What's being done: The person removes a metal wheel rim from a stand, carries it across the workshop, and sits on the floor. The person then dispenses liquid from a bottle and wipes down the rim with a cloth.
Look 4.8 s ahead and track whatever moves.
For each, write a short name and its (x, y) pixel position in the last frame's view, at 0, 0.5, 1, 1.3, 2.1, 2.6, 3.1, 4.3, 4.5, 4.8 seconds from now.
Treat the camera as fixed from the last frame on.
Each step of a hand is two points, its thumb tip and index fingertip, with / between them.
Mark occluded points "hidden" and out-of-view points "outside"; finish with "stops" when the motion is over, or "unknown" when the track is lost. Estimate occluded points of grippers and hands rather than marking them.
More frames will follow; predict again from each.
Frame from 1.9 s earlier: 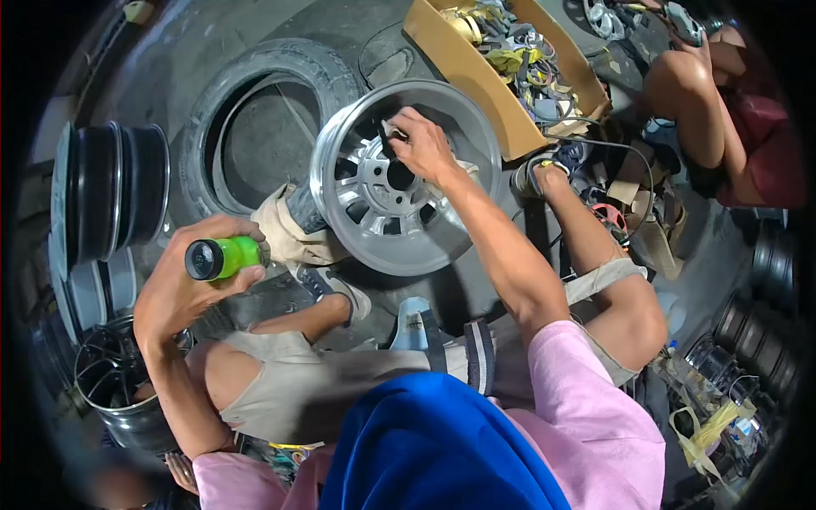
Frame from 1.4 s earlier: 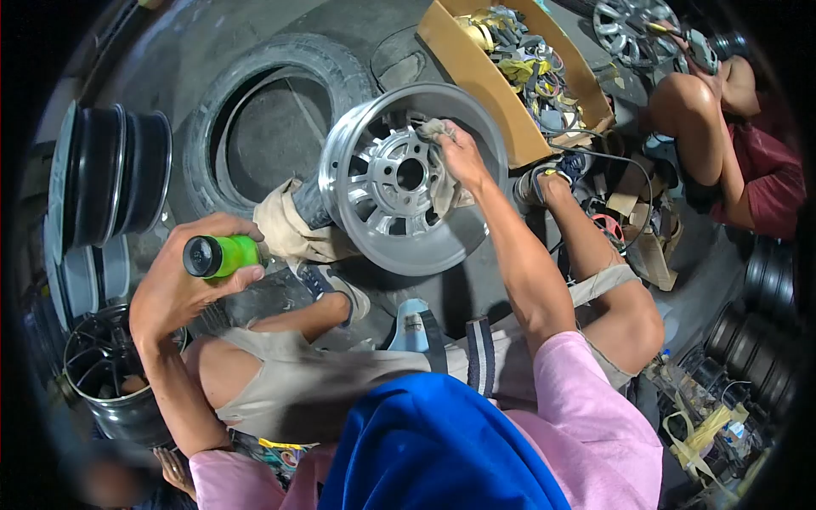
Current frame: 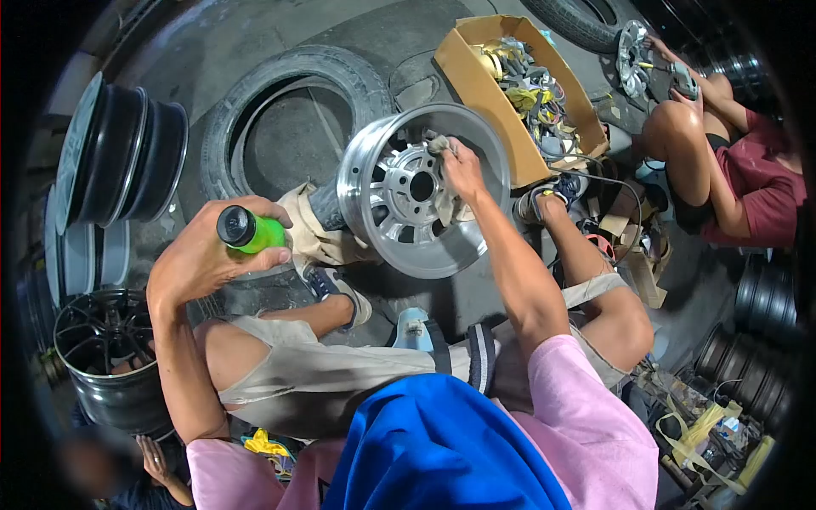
green plastic bottle with black cap: (259, 235) (258, 242) (269, 244) (270, 237) (450, 279) (374, 232) (383, 250) (385, 262) (375, 276) (346, 275)
beige wiping cloth: (446, 185) (456, 190) (458, 195) (451, 216) (500, 269) (472, 232) (517, 275) (487, 295) (467, 299) (458, 221)
left hand: (285, 259)/(281, 225) (287, 268)/(280, 232) (298, 271)/(290, 236) (293, 265)/(287, 231) (486, 301)/(466, 287) (415, 232)/(397, 227) (403, 276)/(384, 255) (393, 283)/(386, 261) (391, 299)/(387, 275) (376, 305)/(363, 273)
right hand: (443, 153)/(438, 143) (408, 166)/(404, 142) (407, 169)/(399, 151) (438, 173)/(432, 160) (498, 290)/(485, 232) (521, 257)/(498, 236) (502, 268)/(493, 206) (470, 277)/(448, 254) (451, 286)/(425, 262) (439, 208)/(435, 179)

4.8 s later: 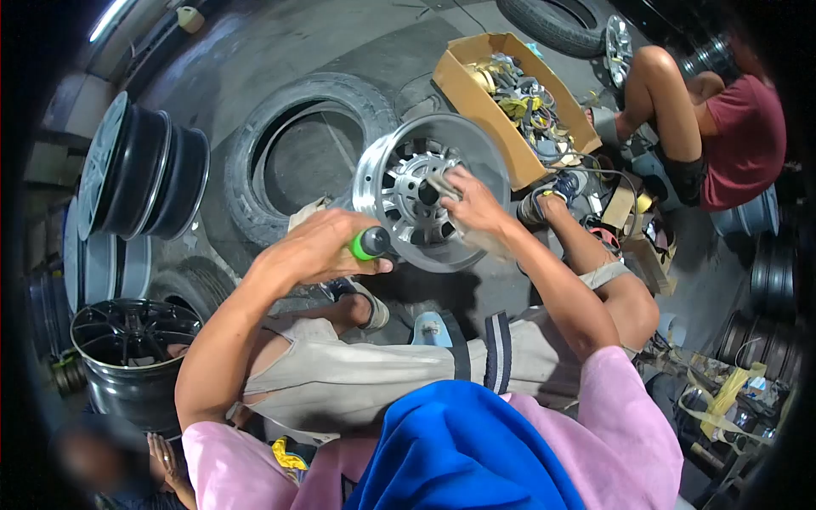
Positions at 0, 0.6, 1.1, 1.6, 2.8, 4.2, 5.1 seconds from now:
green plastic bottle with black cap: (361, 247) (270, 220) (264, 218) (262, 219) (272, 228) (290, 219) (279, 224)
beige wiping cloth: (462, 214) (436, 191) (414, 176) (465, 238) (407, 171) (422, 215) (449, 197)
left hand: (387, 272)/(375, 247) (294, 235)/(286, 217) (289, 231)/(279, 214) (291, 236)/(283, 217) (298, 242)/(286, 226) (311, 229)/(302, 213) (303, 233)/(292, 222)
right hand: (443, 203)/(438, 178) (425, 177)/(418, 160) (420, 188)/(410, 180) (450, 214)/(455, 208) (408, 196)/(398, 169) (429, 232)/(420, 224) (440, 178)/(430, 163)

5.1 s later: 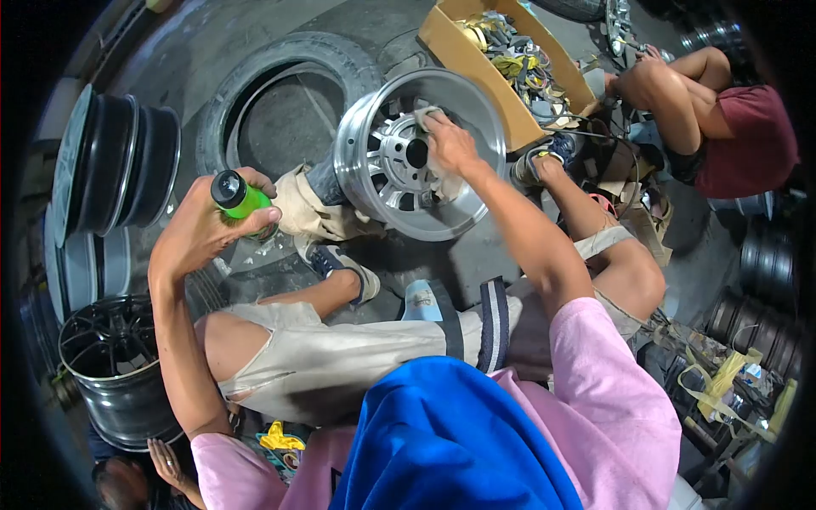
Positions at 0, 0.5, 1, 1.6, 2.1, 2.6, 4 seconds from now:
green plastic bottle with black cap: (250, 205) (256, 197) (361, 239) (378, 263) (374, 262) (359, 248) (289, 172)
beige wiping cloth: (441, 159) (415, 217) (484, 261) (482, 276) (479, 272) (420, 202) (392, 181)
left hand: (279, 213)/(266, 200) (287, 211)/(276, 194) (376, 265)/(362, 238) (378, 280)/(354, 259) (378, 279)/(370, 255) (371, 272)/(375, 241) (300, 178)/(294, 157)
right hand: (430, 139)/(419, 122) (405, 210)/(409, 211) (470, 227)/(458, 229) (453, 247)/(440, 246) (451, 241)/(440, 248) (433, 219)/(416, 201) (399, 199)/(380, 188)

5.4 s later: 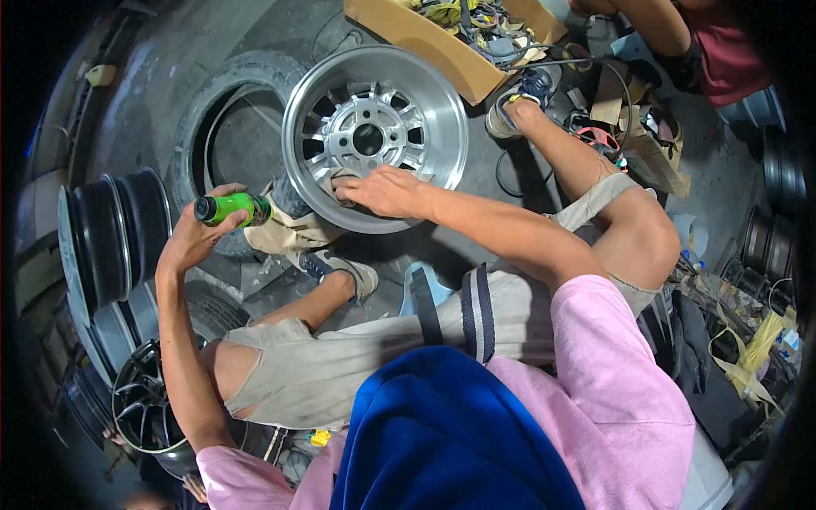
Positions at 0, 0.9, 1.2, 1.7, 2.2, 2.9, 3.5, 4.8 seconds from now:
green plastic bottle with black cap: (236, 208) (227, 217) (225, 218) (217, 221) (214, 225) (212, 226) (200, 236) hidden
beige wiping cloth: (347, 185) (326, 164) (362, 168) (360, 172) (362, 197) (345, 188) (411, 137) (431, 200)
left hand: (244, 214)/(241, 193) (236, 221)/(233, 199) (233, 223)/(230, 201) (225, 225)/(223, 205) (224, 232)/(222, 209) (221, 232)/(218, 209) (210, 242)/(209, 219) unknown
right hand: (362, 198)/(346, 195) (335, 188)/(318, 177) (354, 183)/(337, 176) (368, 174)/(349, 171) (380, 208)/(359, 209) (364, 202)/(341, 201) (396, 110)/(391, 99) (414, 193)/(408, 188)

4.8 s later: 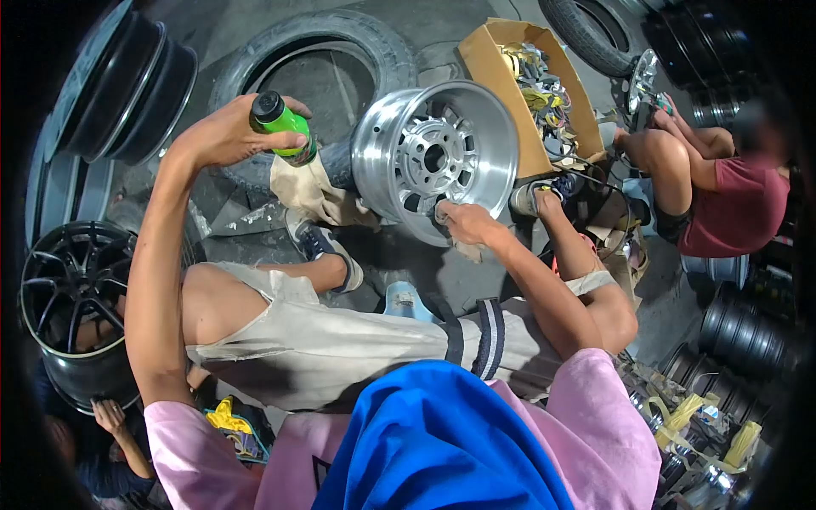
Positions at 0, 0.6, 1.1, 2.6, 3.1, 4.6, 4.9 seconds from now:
green plastic bottle with black cap: hidden (287, 134) (289, 136) (308, 136) (310, 137) (294, 142) (307, 127)
beige wiping cloth: (459, 233) (459, 232) (451, 233) (469, 192) (460, 179) (450, 163) (472, 204)
right hand: (450, 221)/(444, 214) (451, 215)/(442, 210) (440, 215)/(431, 208) (480, 176)/(481, 166) (470, 157)/(470, 151) (455, 141)/(457, 134) (474, 174)/(471, 175)

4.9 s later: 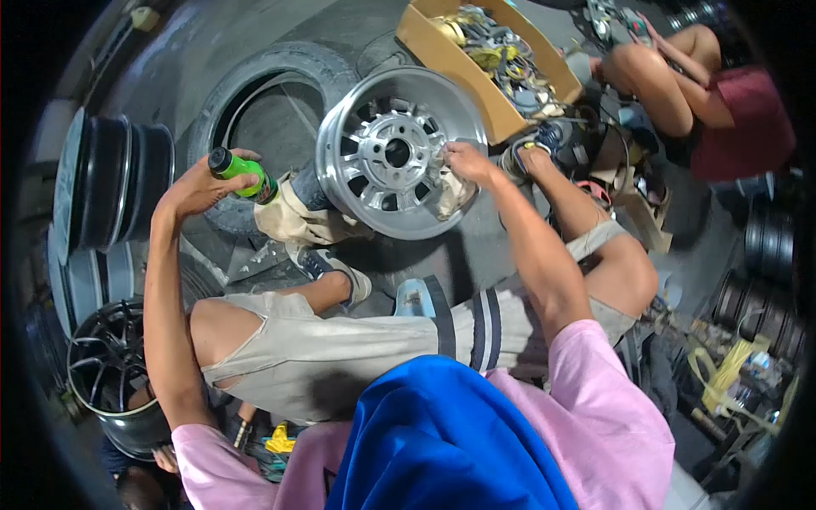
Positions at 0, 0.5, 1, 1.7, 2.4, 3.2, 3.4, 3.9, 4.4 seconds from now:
green plastic bottle with black cap: (246, 176) (287, 183) (466, 214) (631, 271) (438, 193) (402, 192) (397, 216) (408, 226) (418, 229)
beige wiping cloth: (451, 185) (501, 190) (521, 182) (610, 229) (511, 184) (484, 198) (465, 222) (465, 226) (469, 230)
left hand: (256, 183)/(256, 165) (304, 176)/(291, 159) (515, 210)/(474, 154) (696, 264)/(629, 195) (477, 156)/(445, 159) (416, 208)/(400, 192) (404, 231)/(392, 213) (407, 246)/(384, 225) (415, 247)/(391, 228)
right hand: (443, 154)/(442, 156) (508, 153)/(499, 148) (511, 139)/(499, 122) (613, 185)/(576, 132) (525, 197)/(506, 184) (476, 216)/(465, 166) (470, 234)/(449, 215) (463, 228)/(447, 221) (471, 231)/(452, 226)

